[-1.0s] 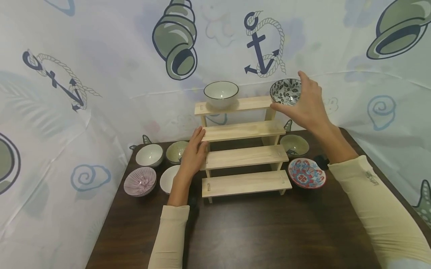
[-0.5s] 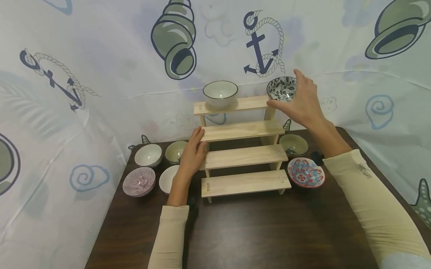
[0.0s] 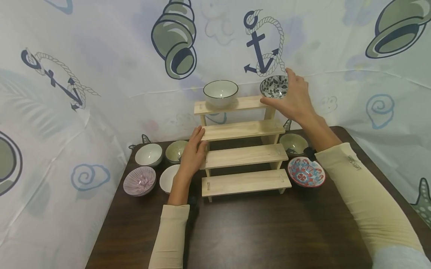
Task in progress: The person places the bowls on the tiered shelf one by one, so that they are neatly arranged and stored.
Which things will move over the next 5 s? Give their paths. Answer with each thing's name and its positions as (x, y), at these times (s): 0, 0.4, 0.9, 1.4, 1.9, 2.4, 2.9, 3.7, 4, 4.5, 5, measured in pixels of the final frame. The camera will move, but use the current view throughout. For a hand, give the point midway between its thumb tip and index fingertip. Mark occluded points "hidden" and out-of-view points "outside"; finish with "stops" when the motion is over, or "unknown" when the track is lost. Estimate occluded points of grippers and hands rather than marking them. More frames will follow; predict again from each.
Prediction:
black-and-white floral bowl with red outside: (276, 89) (271, 89) (266, 86) (262, 85) (258, 89) stops
right hand: (268, 82) (263, 82) (258, 79) (253, 78) (249, 81) (251, 85) (264, 98) (273, 116) (274, 124) (282, 136) (287, 143)

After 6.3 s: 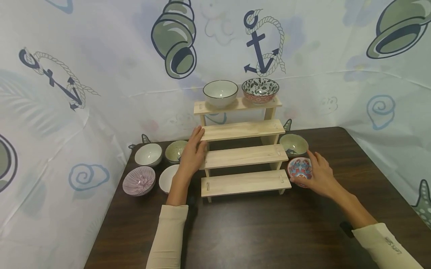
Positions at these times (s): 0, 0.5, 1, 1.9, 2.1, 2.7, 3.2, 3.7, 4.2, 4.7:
red and blue patterned bowl: (304, 172) (305, 171) (304, 171) (315, 160) (316, 158) (310, 152) (300, 149) (289, 149) (278, 148) (269, 146)
right hand: (294, 165) (294, 169) (293, 169) (306, 156) (307, 154) (302, 148) (291, 145) (279, 147) (268, 146) (259, 145)

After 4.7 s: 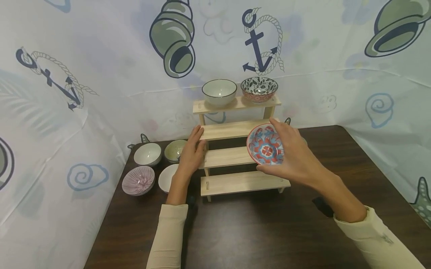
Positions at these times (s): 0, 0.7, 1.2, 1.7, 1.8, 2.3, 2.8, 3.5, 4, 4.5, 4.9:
red and blue patterned bowl: (267, 145) (254, 137) (243, 132) (235, 129) (234, 129) (227, 125) (226, 123) stops
right hand: (258, 144) (244, 134) (232, 130) (225, 127) (224, 127) (217, 125) (217, 126) (214, 126) (213, 125) (213, 123) (218, 125)

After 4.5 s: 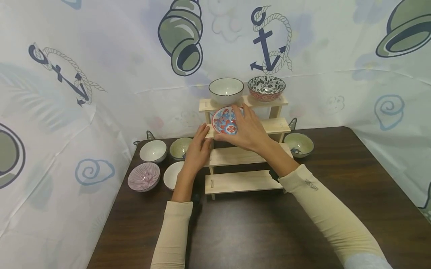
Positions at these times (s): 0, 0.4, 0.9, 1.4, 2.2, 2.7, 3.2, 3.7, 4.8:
right hand: (220, 121) (225, 124) (233, 127) (244, 128) (261, 131) (271, 132) (282, 129) (292, 130) (292, 136)

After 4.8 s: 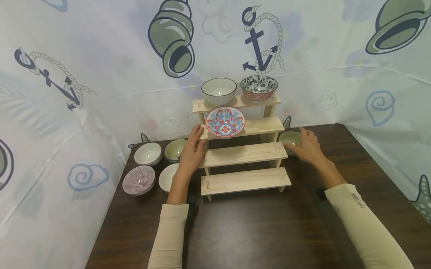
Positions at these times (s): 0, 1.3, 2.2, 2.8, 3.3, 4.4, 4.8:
olive green bowl with dark rim and blue motif: (292, 142) (289, 139) (301, 141) (308, 138) (307, 135) (299, 143) hidden
right hand: (286, 135) (282, 138) (292, 137) (300, 133) (300, 129) (291, 129) (282, 128)

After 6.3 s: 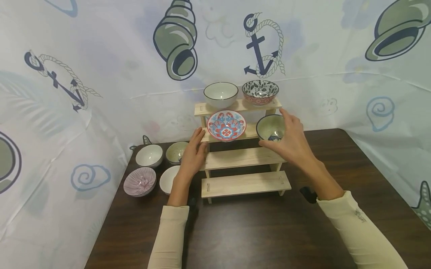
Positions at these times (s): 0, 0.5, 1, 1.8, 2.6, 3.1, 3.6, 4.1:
olive green bowl with dark rim and blue motif: (273, 129) (270, 125) (266, 122) stops
right hand: (265, 124) (261, 120) (258, 116) (256, 117) (270, 134) (274, 143) stops

